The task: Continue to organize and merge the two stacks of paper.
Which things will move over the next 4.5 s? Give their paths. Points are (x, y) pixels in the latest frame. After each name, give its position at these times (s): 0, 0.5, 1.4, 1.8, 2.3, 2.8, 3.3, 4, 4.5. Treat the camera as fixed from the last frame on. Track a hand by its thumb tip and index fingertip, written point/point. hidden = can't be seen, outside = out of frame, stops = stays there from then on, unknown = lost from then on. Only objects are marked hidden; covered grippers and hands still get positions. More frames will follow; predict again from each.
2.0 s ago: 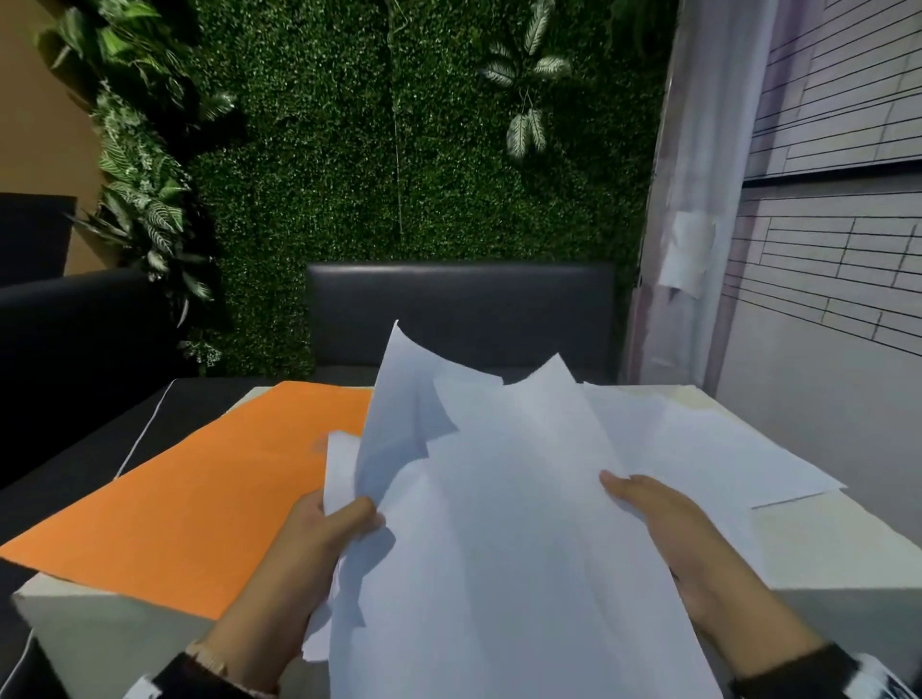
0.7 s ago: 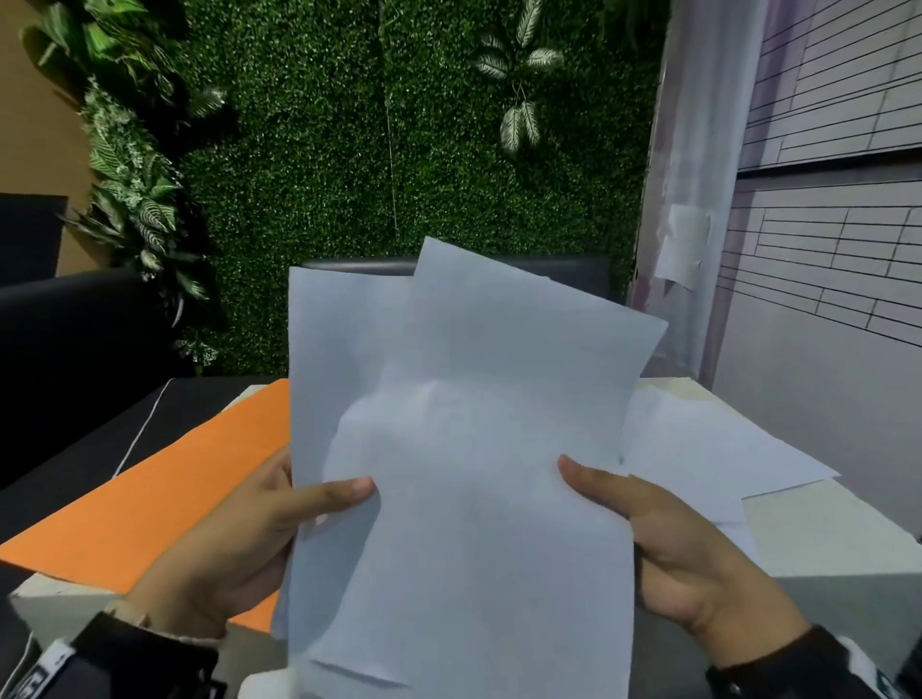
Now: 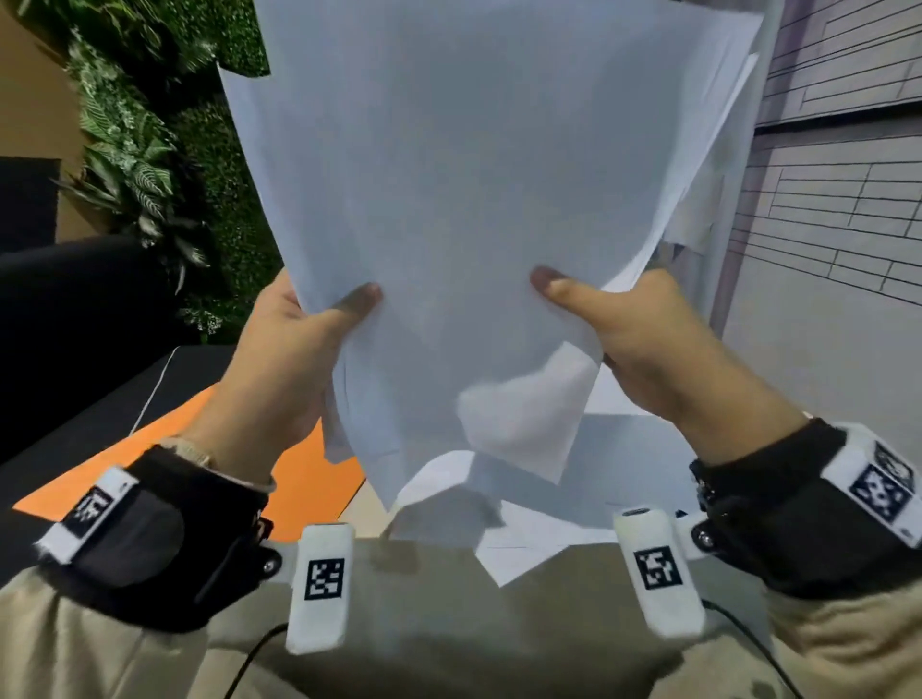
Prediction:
stack of white paper: (468, 231) (469, 302) (483, 305) (483, 321) (477, 331) (471, 329) (368, 303) (381, 359) (379, 360)
few loose white sheets: (669, 405) (669, 405) (669, 405) (669, 405) (669, 405) (669, 405) (669, 405) (637, 436) (629, 418)
left hand: (370, 289)/(369, 258) (382, 286)/(378, 249) (332, 243)/(366, 226) (341, 241)/(391, 238) (436, 385)/(441, 361) (443, 405)/(442, 388) (361, 395)/(361, 379) (366, 424)/(364, 406) (364, 422)/(362, 404)
right hand: (547, 276)/(552, 249) (541, 304)/(539, 289) (557, 323)/(558, 306) (562, 327)/(551, 309) (530, 380)/(531, 376) (518, 410)/(525, 403) (604, 398)/(594, 385) (678, 517)/(647, 496) (702, 480)/(691, 490)

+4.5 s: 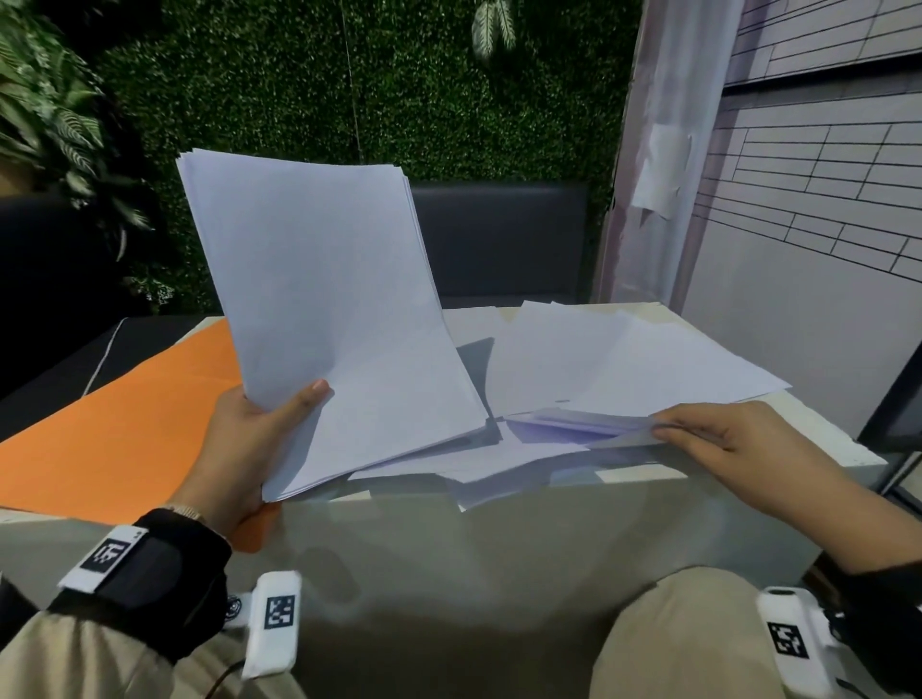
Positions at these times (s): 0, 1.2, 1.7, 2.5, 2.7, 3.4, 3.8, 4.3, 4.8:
stack of white paper: (334, 320) (335, 322) (334, 322) (333, 322) (335, 325) (335, 322) (334, 325) (318, 328) (366, 351)
few loose white sheets: (591, 372) (584, 370) (593, 379) (593, 374) (594, 370) (573, 348) (584, 347) (577, 323) (562, 343)
left hand: (320, 385)/(318, 367) (319, 383)/(317, 369) (320, 384)/(318, 370) (318, 384)/(315, 368) (319, 384)/(315, 369) (317, 383)/(312, 365) (316, 383)/(313, 364) (304, 376)/(301, 351) (332, 393)/(336, 383)
right hand: (660, 432)/(649, 441) (587, 457)/(579, 430) (597, 466)/(607, 456) (588, 438)/(583, 425) (605, 432)/(583, 425) (539, 412)/(509, 362) (560, 401)/(546, 397) (668, 346)/(651, 360) (612, 319)/(581, 314)

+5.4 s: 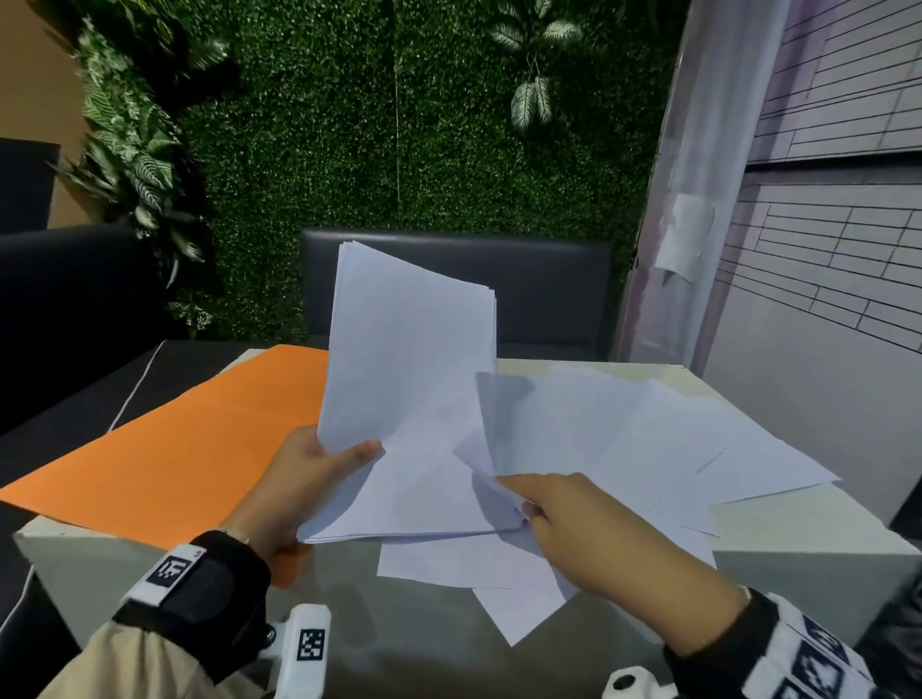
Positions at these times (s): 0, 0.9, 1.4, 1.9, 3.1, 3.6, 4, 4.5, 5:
stack of white paper: (411, 401) (425, 407) (448, 433) (453, 445) (474, 366) (481, 434) (484, 450) (483, 427) (488, 394)
few loose white sheets: (569, 440) (490, 423) (498, 428) (489, 433) (514, 309) (519, 400) (514, 437) (528, 400) (511, 366)
left hand: (375, 442)/(383, 437) (342, 414)/(392, 443) (387, 444)/(395, 444) (393, 440)/(393, 432) (377, 376)/(384, 328) (357, 362)/(384, 356) (389, 368)/(407, 368) (340, 298)/(399, 342) (365, 253)/(418, 280)
right hand: (535, 504)/(507, 525) (505, 580)/(405, 552) (476, 593)/(427, 580) (541, 581)/(436, 561) (567, 399)/(541, 383) (558, 451)/(545, 421) (561, 473)/(545, 431) (579, 479)/(556, 428) (582, 419)/(558, 373)

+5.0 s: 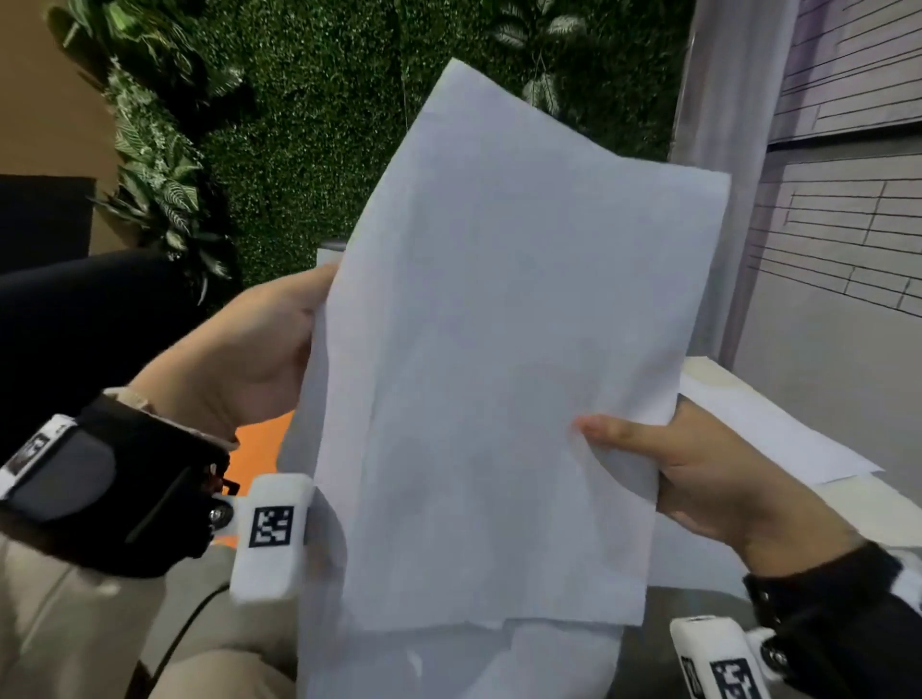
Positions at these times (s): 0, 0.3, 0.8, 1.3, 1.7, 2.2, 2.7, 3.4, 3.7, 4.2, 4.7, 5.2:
stack of white paper: (497, 396) (486, 367) (513, 366) (503, 333) (511, 315) (508, 318) (517, 324) (525, 355) (518, 346) (511, 347) (499, 357) (473, 394)
few loose white sheets: (519, 368) (507, 338) (543, 324) (525, 297) hidden hidden hidden hidden hidden hidden hidden hidden
few loose white sheets: (778, 432) (778, 432) (778, 432) (778, 432) (778, 432) (778, 432) (778, 432) (778, 432) (778, 432) (778, 432) (778, 432) (728, 445)
left hand: (371, 266)/(423, 288) (376, 211)/(427, 232) (396, 410)/(412, 379) (403, 334)/(404, 302) (411, 303)/(406, 271) (434, 354)/(422, 318) (400, 319)/(407, 302) (448, 324)/(424, 296) (470, 364)/(473, 338) (477, 422)/(479, 403) (465, 430)/(469, 415) (451, 448)/(455, 445)
right hand: (593, 417)/(567, 372) (586, 397)/(559, 368) (600, 378)/(581, 348) (581, 347)/(566, 330) (577, 311)/(580, 292) (566, 353)/(573, 342) (585, 328)/(584, 321) (571, 367)/(569, 358) (566, 385)/(563, 375) (561, 435)/(568, 433) (567, 453)/(560, 443) (799, 471)/(846, 487)

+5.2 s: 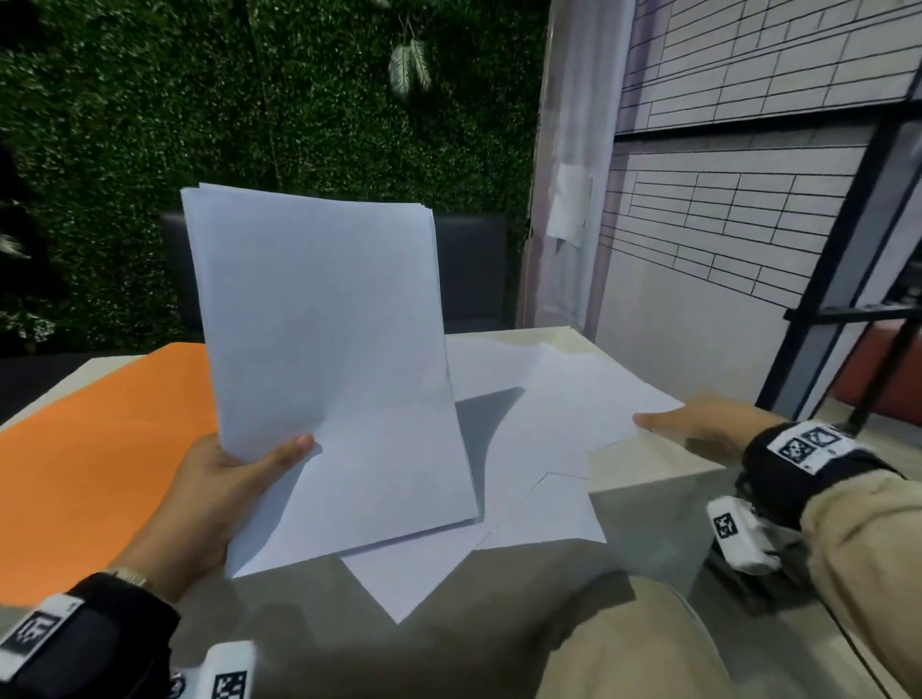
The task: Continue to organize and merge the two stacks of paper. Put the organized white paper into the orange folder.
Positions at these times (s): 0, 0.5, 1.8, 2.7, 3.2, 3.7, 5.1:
stack of white paper: (331, 378) (335, 377) (332, 383) (328, 392) (387, 423) (399, 422) (379, 222)
few loose white sheets: (576, 404) (572, 392) (576, 342) (640, 226) (442, 373) (405, 383) hidden
left hand: (307, 439)/(313, 435) (306, 439)/(311, 431) (304, 435)/(310, 423) (294, 428)/(301, 410) (284, 402)/(306, 399) (315, 437)/(314, 415) (247, 260)/(243, 231)
right hand: (636, 420)/(669, 429) (648, 383)/(645, 376) (599, 369)/(603, 369) (664, 279)/(678, 273) (468, 402)/(487, 401) (467, 366)/(446, 376) (459, 266)/(494, 238)

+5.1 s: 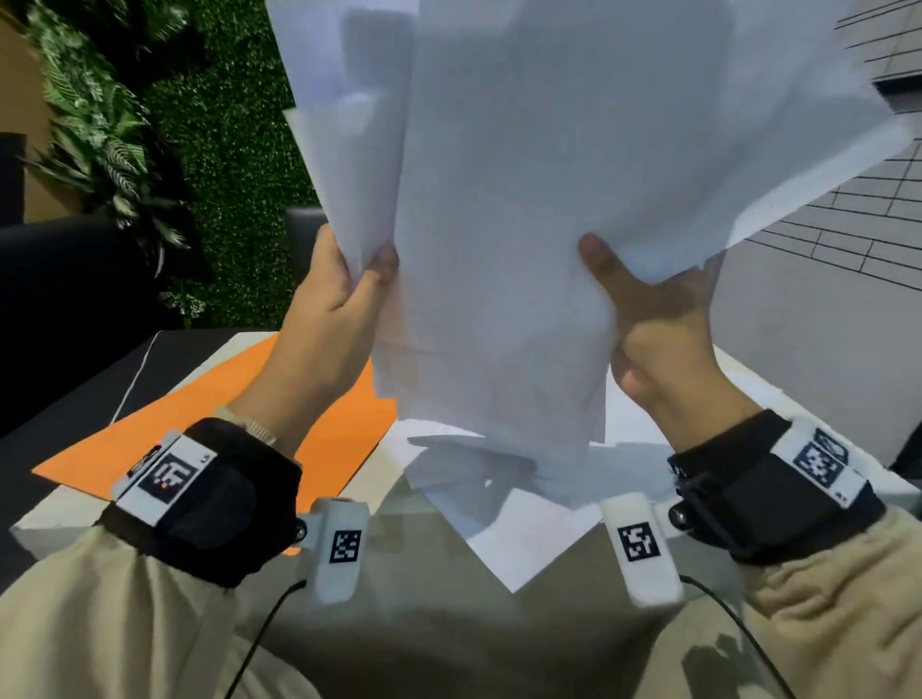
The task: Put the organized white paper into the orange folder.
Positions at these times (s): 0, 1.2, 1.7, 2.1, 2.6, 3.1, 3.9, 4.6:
stack of white paper: (504, 209) (488, 299) (483, 254) (471, 292) (465, 292) (482, 309) (499, 296) (750, 313)
scattered white sheets: (526, 512) (526, 512) (526, 512) (526, 512) (526, 512) (526, 512) (526, 512) (563, 472)
left hand: (386, 247)/(381, 220) (450, 303)/(378, 253) (413, 284)/(385, 257) (412, 344)/(402, 319) (434, 379)/(423, 355) (433, 328)/(428, 304) (454, 372)/(453, 362) (466, 530)/(473, 451)
right hand: (581, 252)/(618, 223) (577, 271)/(583, 273) (536, 297)/(545, 283) (532, 361)/(533, 349) (515, 377)/(528, 353) (532, 340)/(529, 335) (544, 365)/(542, 360) (739, 363)/(724, 363)

